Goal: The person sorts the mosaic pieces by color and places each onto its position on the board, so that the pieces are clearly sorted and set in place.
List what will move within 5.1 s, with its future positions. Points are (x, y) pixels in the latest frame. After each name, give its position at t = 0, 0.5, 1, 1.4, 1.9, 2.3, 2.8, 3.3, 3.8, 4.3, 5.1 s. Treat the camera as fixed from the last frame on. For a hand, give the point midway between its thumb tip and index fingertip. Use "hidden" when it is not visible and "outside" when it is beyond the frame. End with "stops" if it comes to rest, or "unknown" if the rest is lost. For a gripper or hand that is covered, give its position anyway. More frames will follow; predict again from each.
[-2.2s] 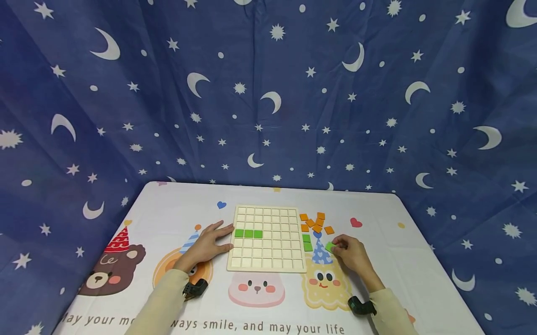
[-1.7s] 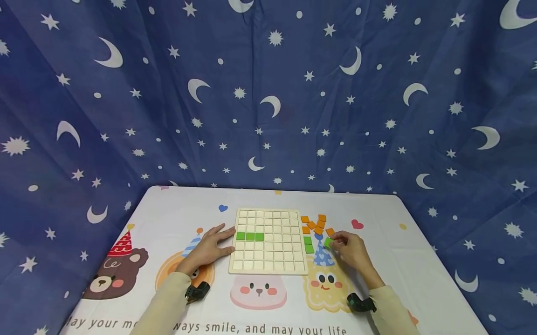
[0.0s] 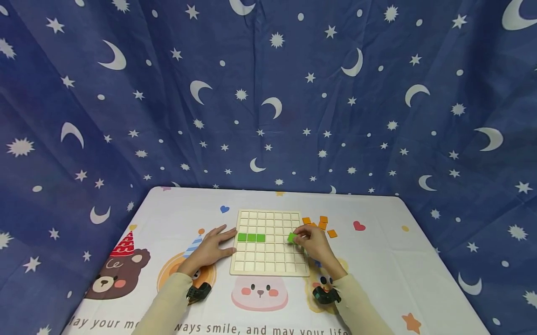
green square mosaic tile: (292, 238) (282, 236) (274, 236) (271, 237) stops
right hand: (293, 237) (282, 235) (275, 235) (271, 234) (270, 235) (270, 235) (271, 235) (270, 235) (270, 235) (275, 232) (296, 229)

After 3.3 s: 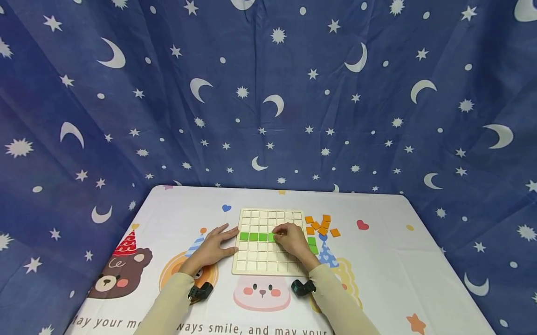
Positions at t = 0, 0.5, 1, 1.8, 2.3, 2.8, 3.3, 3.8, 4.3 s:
right hand: (273, 235) (272, 235) (277, 231) (298, 229) (310, 232) (313, 237) stops

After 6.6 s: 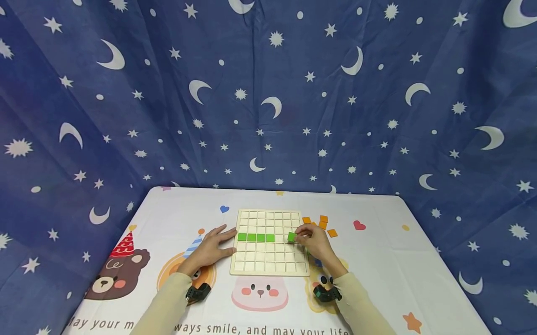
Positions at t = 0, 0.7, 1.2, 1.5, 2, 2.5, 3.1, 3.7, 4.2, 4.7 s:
green square mosaic tile: (292, 237) (283, 236) stops
right hand: (294, 236) (283, 235) (280, 235) (280, 236) (280, 236) (283, 232) (289, 227) (302, 233) (312, 244) (315, 250)

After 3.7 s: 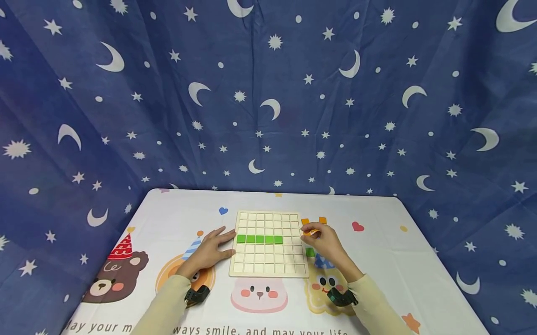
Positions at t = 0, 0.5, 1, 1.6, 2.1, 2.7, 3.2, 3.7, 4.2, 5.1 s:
green square mosaic tile: (310, 252) (310, 252) (310, 252) (310, 252) (310, 251) (312, 252) (311, 245) (304, 238) (295, 235) (289, 239)
right hand: (301, 234) (311, 245) (314, 251) (311, 250) (311, 251) (313, 251) (313, 243) (305, 237) (297, 235) (290, 237)

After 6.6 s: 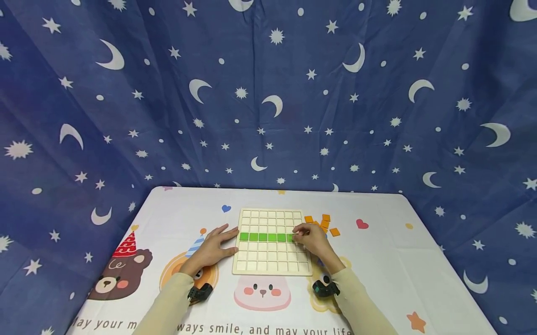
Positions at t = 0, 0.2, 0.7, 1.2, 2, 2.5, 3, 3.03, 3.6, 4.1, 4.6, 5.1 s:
orange square mosaic tile: (335, 232) (335, 232) (335, 232) (335, 232) (335, 232) (335, 232) (334, 232) (334, 232) (336, 234) (331, 232) (320, 231) (306, 233)
right hand: (292, 235) (293, 232) (304, 229) (321, 228) (333, 228) (334, 230) (334, 232) (334, 233) (337, 232) (332, 231) (322, 230) (306, 233)

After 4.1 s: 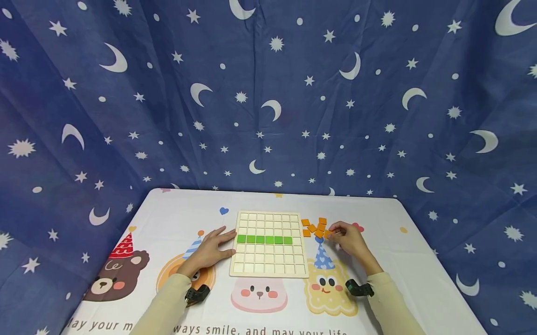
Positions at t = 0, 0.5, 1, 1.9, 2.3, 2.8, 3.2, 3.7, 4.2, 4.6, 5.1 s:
orange square mosaic tile: (327, 234) (317, 233) (303, 235) (278, 238) (268, 240) (253, 243) (246, 244) (242, 246) stops
right hand: (328, 234) (318, 233) (303, 235) (277, 238) (267, 239) (254, 241) (247, 241) (243, 243) stops

